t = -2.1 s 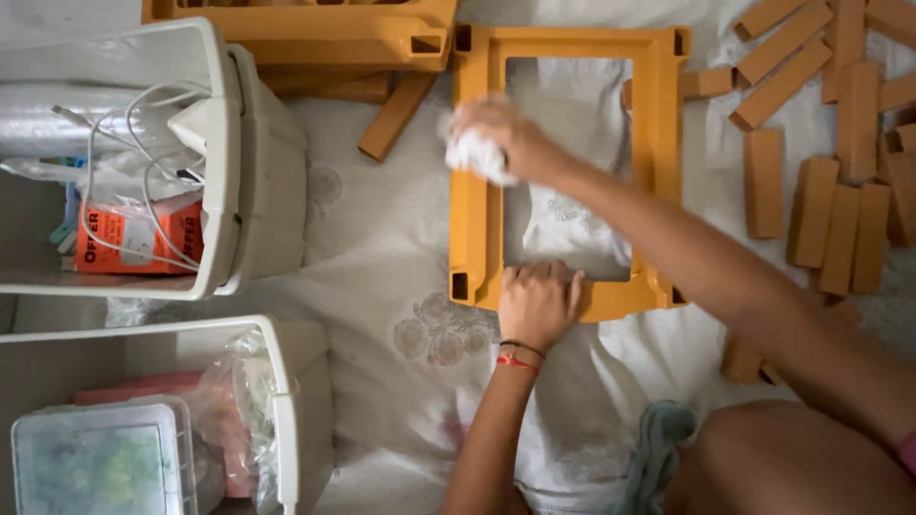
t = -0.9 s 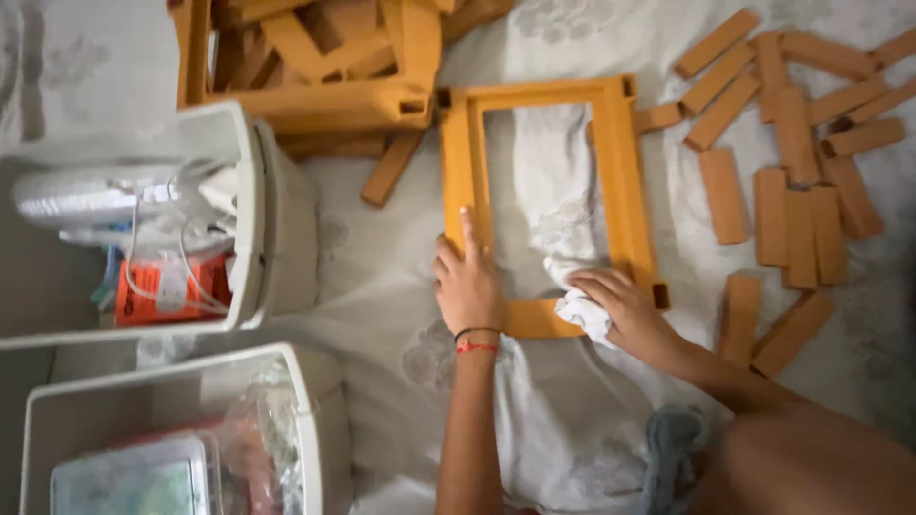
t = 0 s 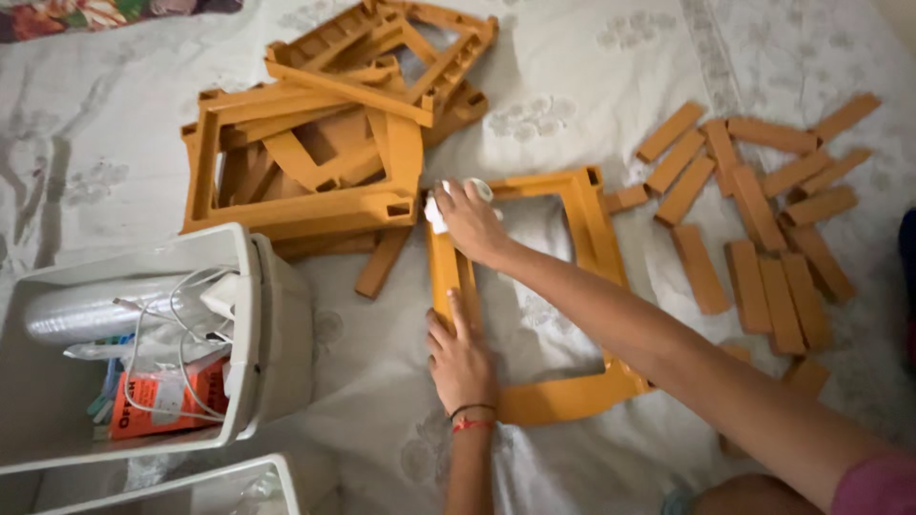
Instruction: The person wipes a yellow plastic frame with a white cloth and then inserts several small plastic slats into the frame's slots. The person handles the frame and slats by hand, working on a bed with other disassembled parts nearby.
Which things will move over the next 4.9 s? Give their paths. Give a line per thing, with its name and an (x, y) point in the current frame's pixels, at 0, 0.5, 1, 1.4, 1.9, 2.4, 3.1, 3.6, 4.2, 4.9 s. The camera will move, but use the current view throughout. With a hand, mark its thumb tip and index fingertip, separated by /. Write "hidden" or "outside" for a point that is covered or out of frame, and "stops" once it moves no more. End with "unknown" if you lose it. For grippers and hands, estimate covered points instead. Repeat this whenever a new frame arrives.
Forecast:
white cloth: (447, 203) (535, 187) (453, 201) (534, 188) (474, 188) (572, 179) (669, 308) (581, 351) (534, 386) (559, 423)
small orange plastic slat: (700, 267) (700, 267) (700, 267) (700, 267) (700, 267) (700, 267) (638, 262) (506, 356) (517, 351) (565, 342)
left hand: (474, 328)/(448, 291) (471, 325)/(447, 290) (471, 324)/(446, 289) (471, 326)/(446, 290) (469, 324)/(442, 290) (466, 329)/(440, 293) (533, 353)/(504, 315) (472, 341)/(494, 321) (501, 357)/(518, 338) (534, 353)/(558, 337)
right hand: (459, 218)/(442, 185) (548, 196)/(544, 164) (455, 201)/(442, 184) (542, 187)/(529, 174) (473, 209)/(452, 177) (582, 156)/(585, 142) (657, 273)/(636, 270) (609, 312)/(564, 312) (524, 382)/(523, 359) (543, 412)/(541, 396)

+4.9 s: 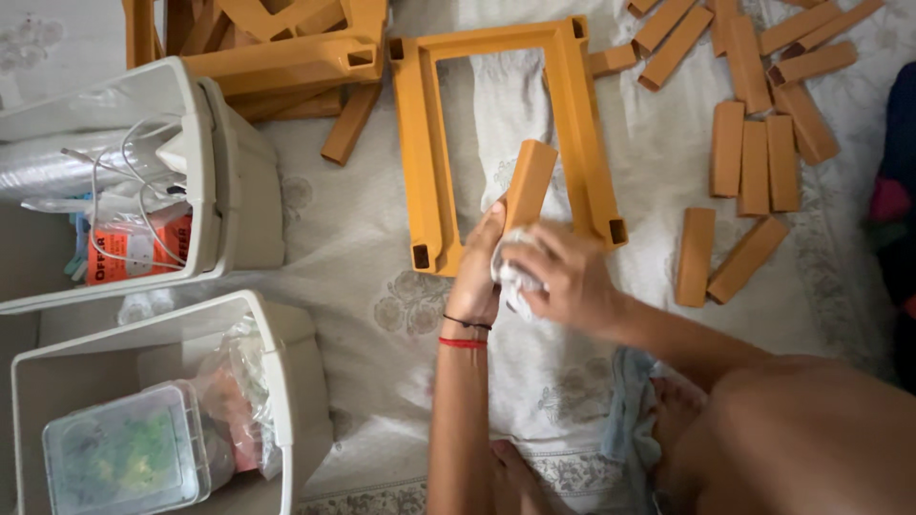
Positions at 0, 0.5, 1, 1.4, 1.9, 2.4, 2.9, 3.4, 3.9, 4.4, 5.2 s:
white cloth: (517, 272) (547, 200) (583, 172) (581, 187) (531, 254) (492, 271) (484, 263) (463, 277) (199, 65) (257, 84) (249, 141)
small orange plastic slat: (527, 193) (579, 262) (595, 395) (550, 353) (465, 273) (472, 267) (477, 293) (454, 286) (268, 125) (293, 154) (272, 172)
left hand: (497, 207)/(524, 197) (503, 215)/(509, 192) (613, 356)/(585, 307) (574, 356)/(567, 310) (426, 208)/(465, 195) (438, 215)/(472, 206) (436, 224)/(476, 221) (407, 215)/(447, 205) (207, 67)/(246, 33) (222, 96)/(282, 71) (183, 86)/(261, 54)
right hand: (503, 263)/(500, 245) (547, 163)/(538, 158) (601, 132)/(593, 127) (598, 149)/(588, 143) (530, 222)/(518, 196) (477, 280)/(479, 261) (469, 266)/(467, 236) (440, 290)/(431, 268) (174, 76)/(173, 48) (239, 90)/(221, 53) (252, 126)/(215, 117)

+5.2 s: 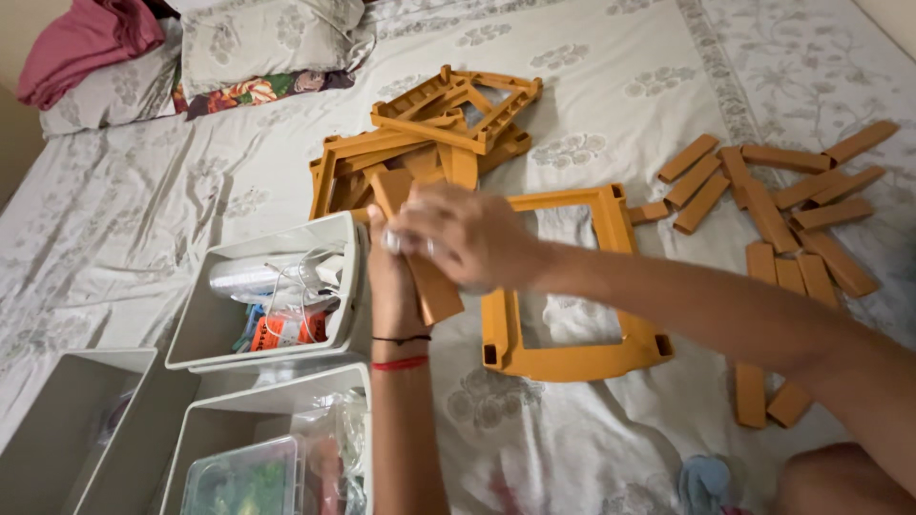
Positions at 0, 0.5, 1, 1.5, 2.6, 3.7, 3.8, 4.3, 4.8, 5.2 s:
white cloth: (405, 240) (456, 217) (434, 243) (437, 234) (438, 247) (469, 245) (463, 248) (449, 294) (456, 280) (519, 241)
small orange plastic slat: (418, 252) (411, 275) (385, 278) (421, 287) (482, 306) (450, 301) (444, 297) (492, 327) (507, 324) (487, 305)
left hand: (369, 219)/(408, 205) (363, 262)/(402, 241) (349, 271)/(374, 244) (381, 273)/(407, 240) (438, 279)/(461, 254) (415, 283)/(447, 266) (404, 289)/(437, 267) (443, 305)/(462, 280) (464, 300)/(489, 283) (446, 298)/(471, 278)
right hand: (407, 234)/(394, 227) (428, 175)/(423, 174) (416, 228)/(409, 200) (428, 222)/(420, 207) (437, 262)/(434, 235) (446, 218)/(441, 218) (446, 239)/(445, 222) (445, 300)/(441, 272) (460, 275)/(453, 258) (510, 233)/(513, 229)

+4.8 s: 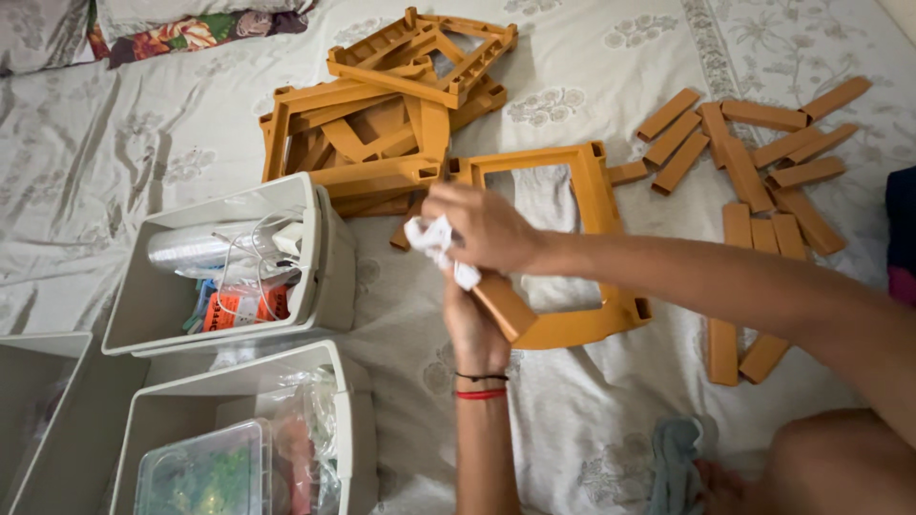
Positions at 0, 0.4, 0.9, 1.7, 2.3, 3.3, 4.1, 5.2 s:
white cloth: (437, 246) (498, 205) (481, 230) stops
yellow plastic frame: (544, 243) (544, 243) (544, 243) (544, 243) (516, 227) stops
small orange plastic slat: (491, 290) (469, 271) (439, 257) (472, 259) (450, 290) (447, 311) (447, 307) (488, 273)
left hand: (445, 267)/(471, 249) (426, 265)/(452, 244) (418, 263)/(422, 263) (493, 303)/(482, 301) (480, 310)/(447, 301) stops
right hand: (441, 241)/(433, 222) (490, 196)/(492, 192) (466, 247)/(449, 230) (494, 252)/(473, 245) (476, 271)/(451, 272) (465, 302)/(461, 296) (460, 299)/(450, 295) (513, 280)/(487, 249)

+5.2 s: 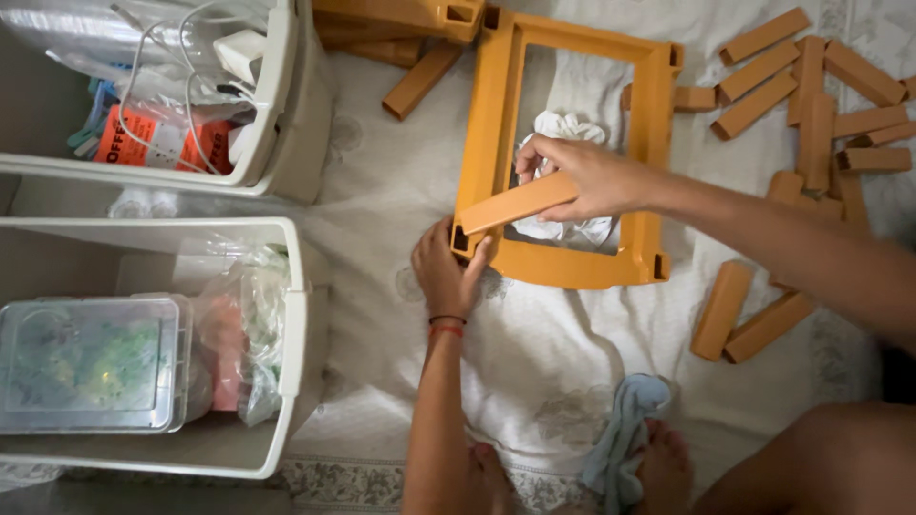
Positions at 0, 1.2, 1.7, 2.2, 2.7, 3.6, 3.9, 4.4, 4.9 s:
small orange plastic slat: (517, 203) (492, 207) (470, 218) (471, 223) (472, 218) (471, 226) (449, 264) (478, 217) (468, 223)
left hand: (487, 239)/(450, 217) (487, 238)/(451, 217) (482, 239)/(450, 216) (482, 247)/(449, 216) (460, 251)/(451, 213) (449, 246)/(444, 217) (454, 251)/(445, 221) (446, 244)/(448, 217) (445, 243)/(447, 215)
right hand: (545, 221)/(525, 172) (502, 208)/(504, 179) (470, 234)/(468, 192) (468, 234)/(469, 190) (470, 231)/(470, 185) (471, 237)/(473, 197) (464, 262)/(438, 242) (478, 225)/(486, 179) (470, 238)/(471, 192)

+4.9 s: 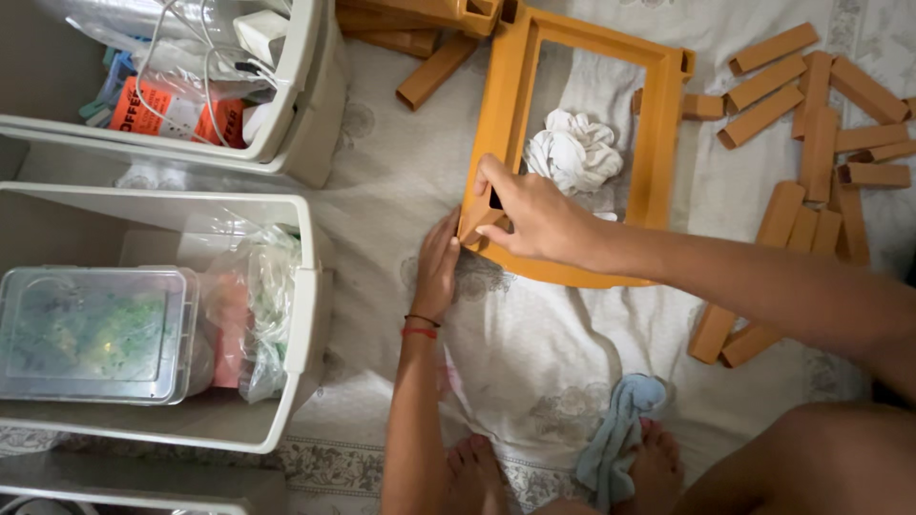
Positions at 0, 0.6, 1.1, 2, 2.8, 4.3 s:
small orange plastic slat: (481, 215) (463, 247) (489, 200) (487, 216) (485, 212) (491, 209)
left hand: (454, 235)/(457, 209) (455, 237)/(457, 208) (458, 238)/(459, 208) (460, 243)/(460, 211) (497, 222)/(485, 193) (497, 245)/(466, 205)
right hand: (481, 229)/(485, 184) (469, 244)/(462, 237) (492, 209)/(497, 168) (490, 225)/(491, 184) (492, 229)/(488, 188) (497, 219)/(497, 178)

